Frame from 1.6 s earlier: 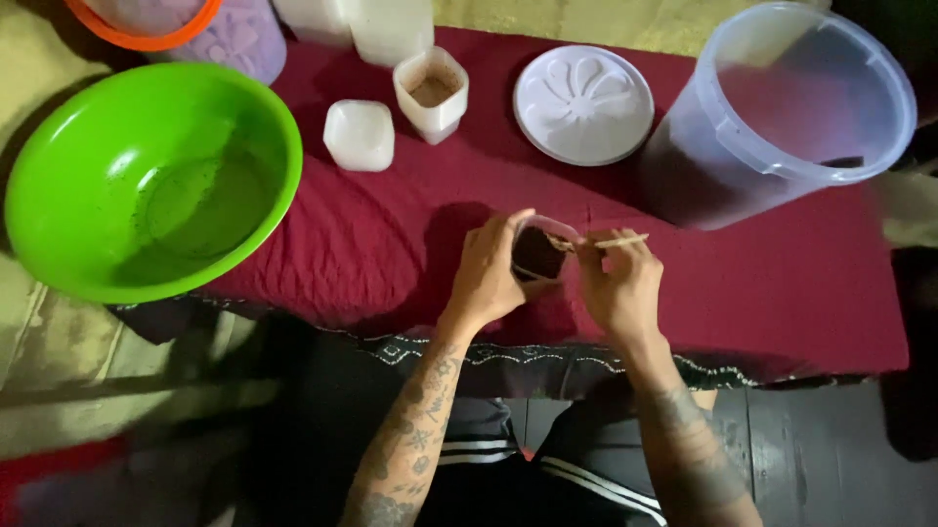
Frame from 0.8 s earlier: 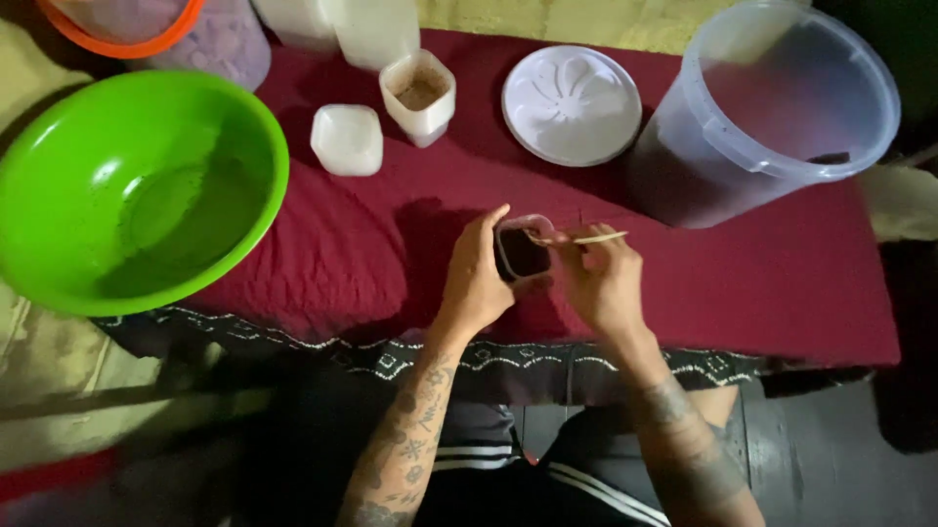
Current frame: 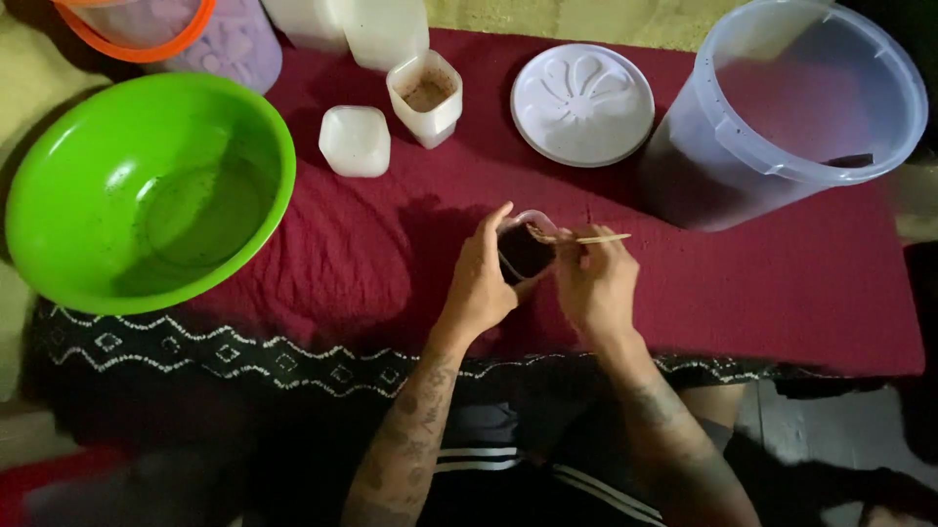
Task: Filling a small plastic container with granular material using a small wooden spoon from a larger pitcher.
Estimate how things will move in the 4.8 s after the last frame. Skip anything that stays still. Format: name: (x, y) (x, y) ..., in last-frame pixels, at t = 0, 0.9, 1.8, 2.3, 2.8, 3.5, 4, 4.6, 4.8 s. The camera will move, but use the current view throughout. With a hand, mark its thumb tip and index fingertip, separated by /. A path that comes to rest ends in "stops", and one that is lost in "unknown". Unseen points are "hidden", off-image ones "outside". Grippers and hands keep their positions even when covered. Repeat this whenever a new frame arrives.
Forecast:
small pale wooden spoon: (577, 240) (602, 234) (601, 230) (575, 255) (563, 240) (567, 250) (604, 253) stops
left hand: (536, 282)/(510, 206) (531, 284)/(508, 201) (531, 292)/(524, 214) (544, 295)/(531, 209) (527, 299)/(518, 215) (534, 300)/(527, 209) stops
right hand: (561, 233)/(565, 241) (587, 229)/(588, 239) (581, 224)/(585, 239) (561, 260)/(563, 258) (542, 239)/(547, 246) (549, 247)/(554, 253) (595, 245)/(585, 257) (590, 244)/(587, 253) (595, 241)/(592, 252)

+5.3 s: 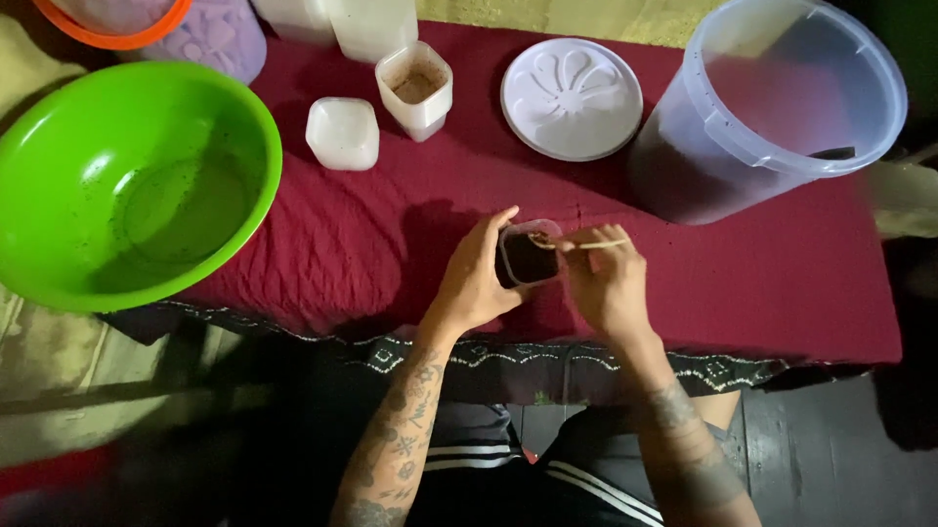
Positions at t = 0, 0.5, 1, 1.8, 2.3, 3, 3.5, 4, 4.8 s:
small clear square plastic container: (529, 253) (529, 254) (530, 254) (531, 254) (532, 249) (527, 247) (537, 235) stops
small pale wooden spoon: (577, 246) (577, 238) (573, 248) (581, 251) (600, 244) (591, 248) (612, 235) (596, 242) (594, 242)
left hand: (534, 289)/(518, 207) (533, 291)/(520, 205) (538, 292)/(518, 204) (528, 291)/(514, 208) (540, 287)/(513, 207) (525, 286)/(508, 206) (532, 276)/(522, 194) (545, 262)/(522, 192) (553, 262)/(526, 192)
right hand: (561, 238)/(563, 245) (557, 231)/(560, 238) (558, 242)/(560, 245) (564, 245)/(567, 248) (609, 230)/(601, 245) (581, 236)/(574, 242) (601, 224)/(596, 228) (587, 230)/(589, 233) (579, 238)/(576, 240)

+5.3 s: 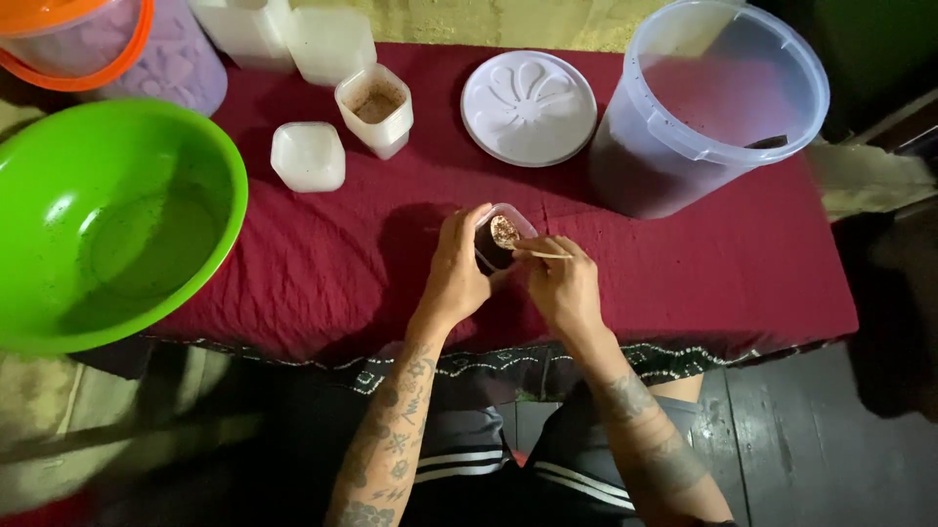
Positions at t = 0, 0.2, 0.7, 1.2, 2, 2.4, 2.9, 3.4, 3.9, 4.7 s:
small clear square plastic container: (501, 240) (503, 239) (518, 222) (650, 137) (677, 121) (677, 128) (671, 157) (532, 227) (501, 235) (501, 243)
small pale wooden spoon: (532, 249) (534, 246) (630, 227) (783, 107) (725, 117) (762, 99) (835, 88) (609, 224) (545, 245) (543, 256)
left hand: (516, 273)/(493, 205) (515, 273)/(493, 206) (526, 258)/(506, 183) (662, 171)/(651, 105) (687, 137)/(665, 107) (688, 140)/(668, 119) (681, 207)/(667, 128) (544, 258)/(519, 203) (498, 271)/(480, 201) (509, 279)/(485, 217)
right hand: (530, 254)/(513, 247) (523, 248)/(516, 242) (640, 223)/(626, 224) (797, 101)/(784, 103) (710, 128)/(707, 129) (760, 100)/(749, 105) (851, 84)/(831, 91) (616, 223)/(615, 223) (558, 242)/(545, 244) (542, 248)/(546, 248)

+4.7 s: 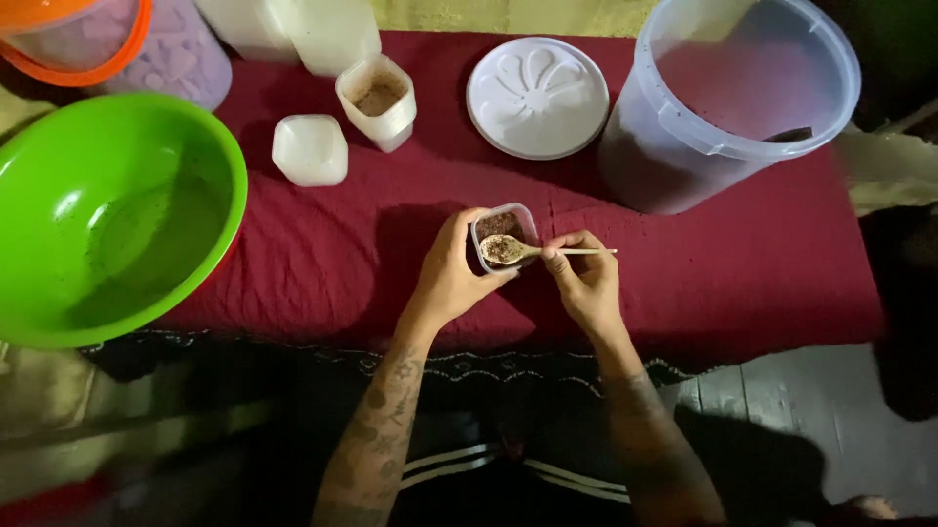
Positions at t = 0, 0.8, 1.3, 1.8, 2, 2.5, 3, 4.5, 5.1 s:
small clear square plastic container: (504, 239) (502, 237) (509, 238) (519, 242) (520, 241) (507, 245) (496, 214) (500, 244) (499, 246)
small pale wooden spoon: (548, 252) (583, 233) (565, 247) (555, 263) (560, 258) (563, 255) (566, 239) (543, 242) (545, 251)
left hand: (513, 276)/(488, 212) (507, 271)/(485, 209) (507, 276)/(494, 213) (510, 279)/(505, 208) (511, 281)/(491, 203) (517, 282)/(497, 215) (524, 254)/(477, 164) (507, 276)/(493, 208) (510, 276)/(497, 213)
right hand: (547, 244)/(551, 244) (593, 230)/(579, 224) (573, 241)/(565, 239) (553, 258)/(544, 254) (563, 256)/(553, 254) (568, 251)/(559, 245) (569, 246)/(563, 230) (545, 233)/(535, 238) (540, 245)/(536, 248)

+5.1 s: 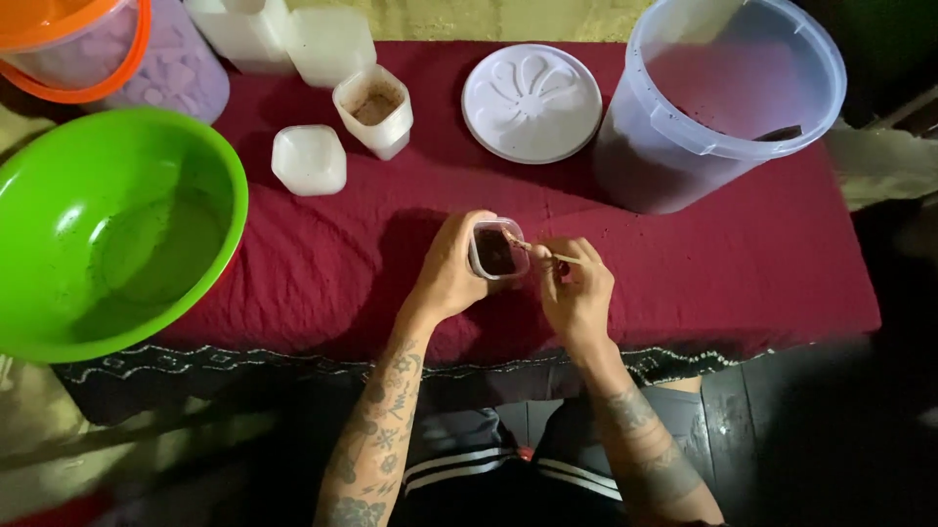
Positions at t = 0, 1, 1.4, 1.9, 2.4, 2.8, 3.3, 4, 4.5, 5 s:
small pale wooden spoon: (544, 253) (553, 253) (543, 257) (532, 252) (536, 257) (540, 257) (559, 248) (573, 259) (538, 267) (563, 259)
right hand: (538, 247)/(535, 250) (545, 242)/(541, 253) (533, 245)/(534, 258) (532, 249)/(531, 252) (524, 252)/(525, 251) (538, 255)/(534, 251) (554, 239)/(551, 248) (570, 250)/(560, 260) (537, 263)/(535, 265) (559, 248)/(551, 255)

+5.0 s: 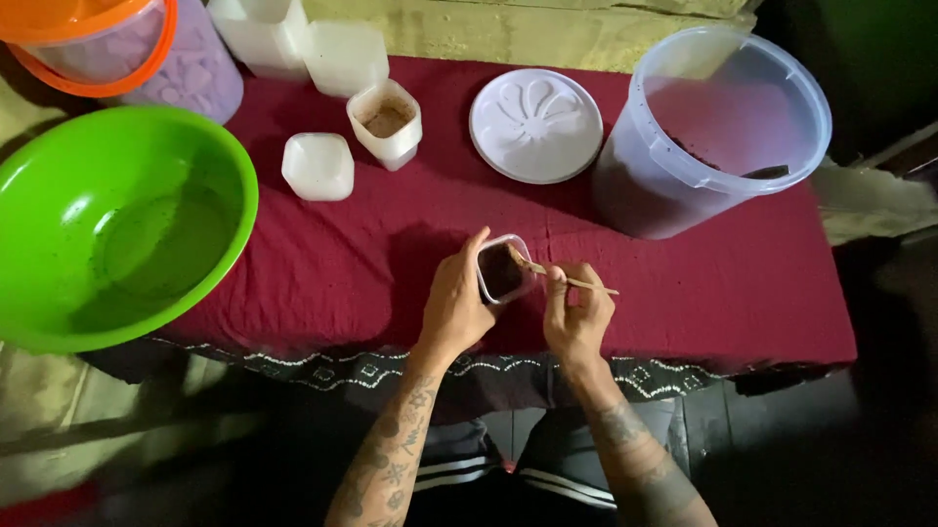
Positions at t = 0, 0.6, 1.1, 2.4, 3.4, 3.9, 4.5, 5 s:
small clear square plastic container: (504, 271) (500, 267) (512, 280) (469, 247) (488, 260) (501, 261) (514, 267) (516, 262)
small pale wooden spoon: (560, 278) (538, 273) (544, 309) (549, 249) (559, 279) (567, 273) (543, 276) (577, 273)
left hand: (506, 306)/(487, 227) (493, 296)/(488, 242) (507, 303)/(506, 251) (428, 225)/(462, 215) (457, 232)/(488, 246) (476, 222)/(511, 233) (488, 234)/(515, 240) (491, 232)/(519, 242)
right hand: (557, 267)/(548, 274) (532, 270)/(531, 272) (539, 305)/(530, 307) (567, 243)/(556, 246) (567, 285)/(560, 291) (584, 272)/(568, 270) (554, 277)/(550, 277) (588, 265)/(579, 273)

